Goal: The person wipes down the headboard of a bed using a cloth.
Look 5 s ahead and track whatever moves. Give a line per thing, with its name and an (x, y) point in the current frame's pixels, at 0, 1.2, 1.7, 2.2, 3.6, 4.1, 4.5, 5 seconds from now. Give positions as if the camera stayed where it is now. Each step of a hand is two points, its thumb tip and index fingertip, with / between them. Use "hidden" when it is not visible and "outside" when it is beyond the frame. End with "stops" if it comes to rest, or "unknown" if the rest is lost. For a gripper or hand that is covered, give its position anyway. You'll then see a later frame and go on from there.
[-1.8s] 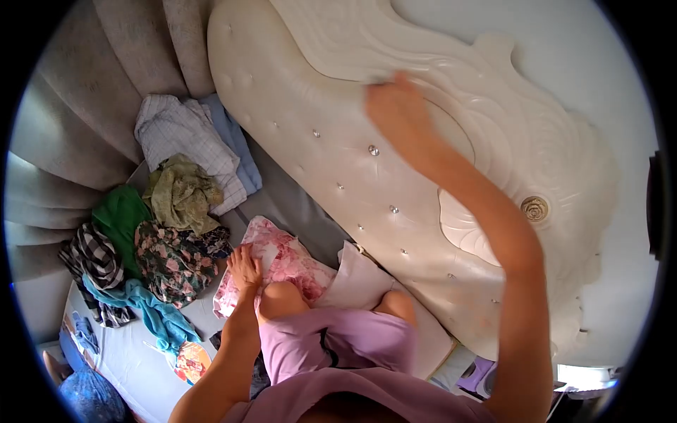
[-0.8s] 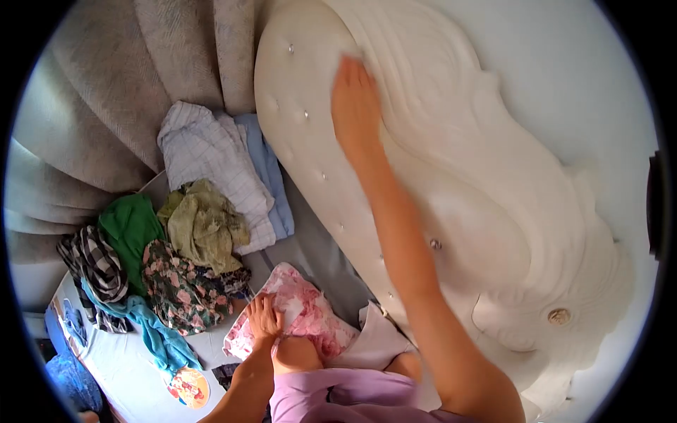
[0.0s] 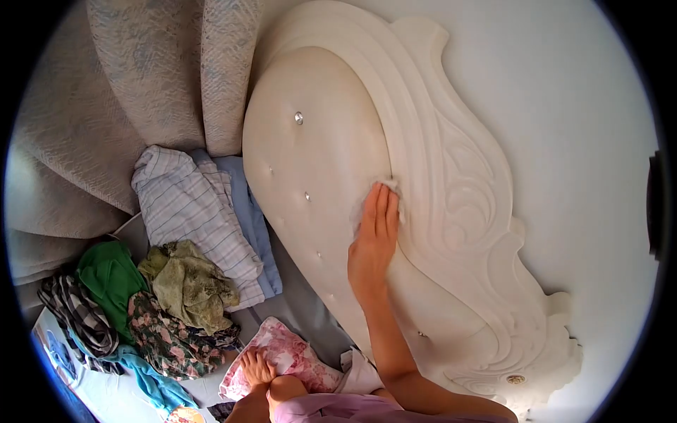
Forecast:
small white wiping cloth: (381, 197) (318, 48) (275, 75) (255, 93) (254, 105) (309, 74) (244, 111) (286, 57)
right hand: (374, 223)/(379, 184) (321, 70)/(316, 43) (276, 73)/(277, 67) (250, 72)/(250, 66) (258, 90)/(258, 85) (323, 83)/(317, 68) (257, 90)/(261, 86) (293, 63)/(285, 54)

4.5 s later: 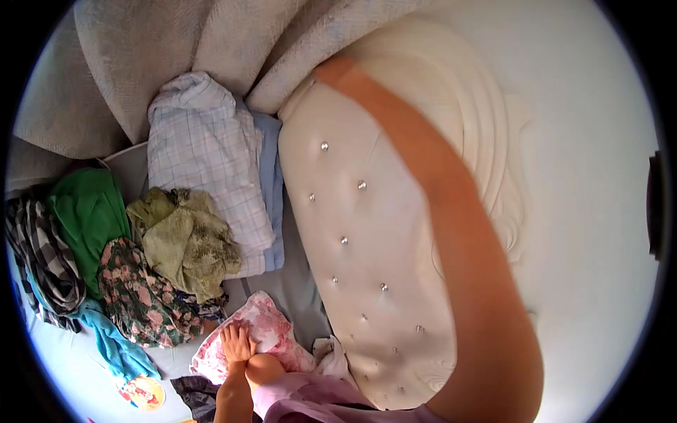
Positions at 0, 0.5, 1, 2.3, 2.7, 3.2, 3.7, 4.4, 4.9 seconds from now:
small white wiping cloth: (315, 77) (400, 55) (432, 207) (431, 257) (471, 325) (462, 320) (459, 372) (363, 30) (402, 49)
right hand: (340, 64)/(341, 62) (407, 65)/(399, 52) (427, 224)/(437, 198) (428, 274)/(444, 257) (458, 343)/(470, 331) (453, 334)/(467, 320) (456, 378)/(468, 369) (376, 26)/(370, 22) (420, 52)/(404, 50)

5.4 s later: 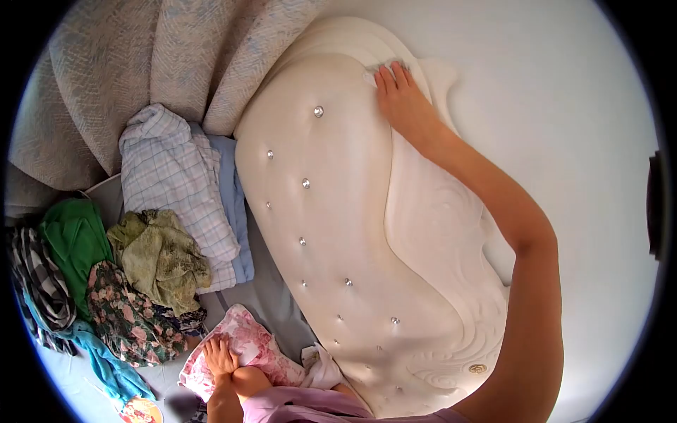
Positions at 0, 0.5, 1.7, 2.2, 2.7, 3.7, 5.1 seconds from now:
small white wiping cloth: (381, 71) (400, 163) (447, 289) (468, 323) (450, 353) outside outside
left hand: (233, 351)/(223, 335) (233, 351)/(224, 335) (230, 349)/(226, 334) (230, 349)/(225, 335) (218, 360)/(216, 350) (401, 421)/(400, 413) (392, 421)/(389, 413)
right hand: (390, 96)/(382, 74) (407, 194)/(399, 167) (459, 306)/(454, 290) (473, 338)/(474, 325) (448, 365)/(451, 355) outside/(423, 422) outside

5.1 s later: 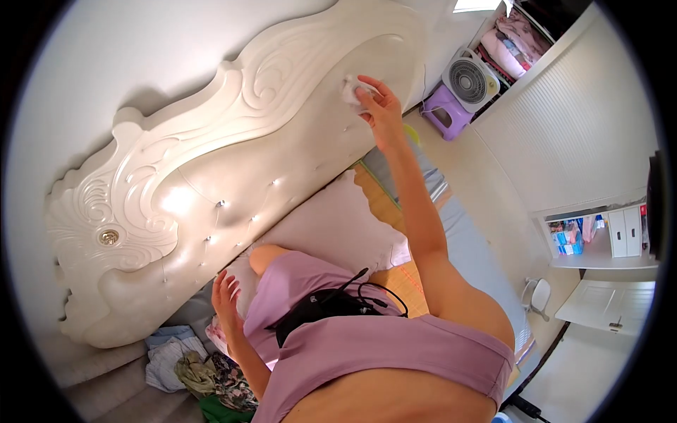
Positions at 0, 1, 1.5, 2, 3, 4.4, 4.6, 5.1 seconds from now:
small white wiping cloth: (358, 93) (418, 45) (422, 67) (420, 44) (370, 30) (302, 89) (299, 55) (242, 84)
left hand: (223, 281)/(224, 271) (231, 287)/(232, 281) (234, 293)/(233, 288) (237, 295)/(237, 288) (237, 297)/(235, 290) (242, 313)/(240, 305) (243, 319)/(243, 312) (244, 317)/(243, 311)
right hand: (356, 94)/(358, 79) (422, 43)/(424, 43) (429, 68)/(423, 64) (414, 44)/(424, 44) (370, 30)/(371, 22) (296, 93)/(296, 83) (298, 56)/(292, 46) (254, 83)/(239, 78)

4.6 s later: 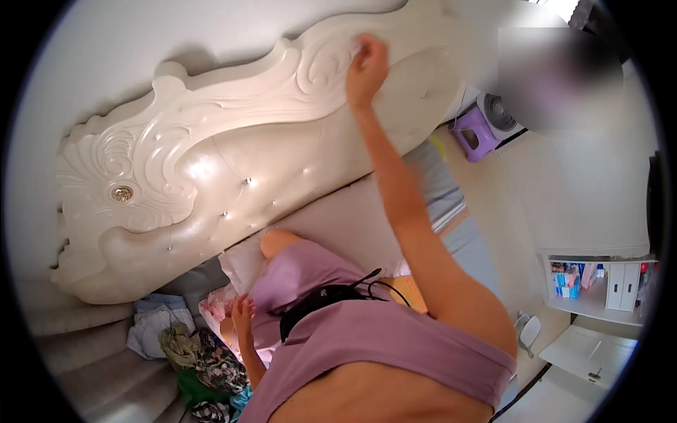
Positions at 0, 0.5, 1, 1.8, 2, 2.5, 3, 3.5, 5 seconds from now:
small white wiping cloth: (361, 51) (301, 65) (243, 127) (327, 103) (300, 126) (187, 160) (149, 159) (165, 140) (156, 210)
left hand: (244, 301)/(244, 294) (245, 299)/(245, 293) (251, 304)/(250, 297) (248, 315)/(247, 308) (246, 313)/(245, 305) (244, 317)/(242, 309) (243, 320)/(239, 312) (250, 323)/(246, 316) (227, 320)/(227, 318)
right hand: (360, 51)/(356, 40) (312, 67)/(299, 59) (261, 123)/(248, 125) (331, 107)/(323, 98) (311, 124)/(302, 117) (192, 162)/(184, 153) (158, 161)/(148, 156) (178, 152)/(165, 152) (166, 211)/(159, 216)

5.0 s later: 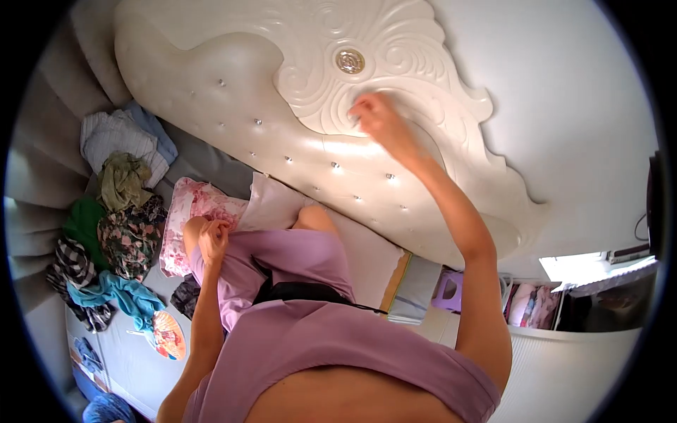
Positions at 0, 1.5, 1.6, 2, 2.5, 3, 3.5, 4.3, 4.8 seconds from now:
small white wiping cloth: (358, 112) outside outside outside (282, 18) (305, 2) (351, 44) outside outside
right hand: (363, 123)/(353, 117) (353, 3)/outside (358, 18)/(342, 2) outside (294, 19)/(281, 12) (324, 2)/outside (361, 46)/(352, 34) (343, 10)/outside outside

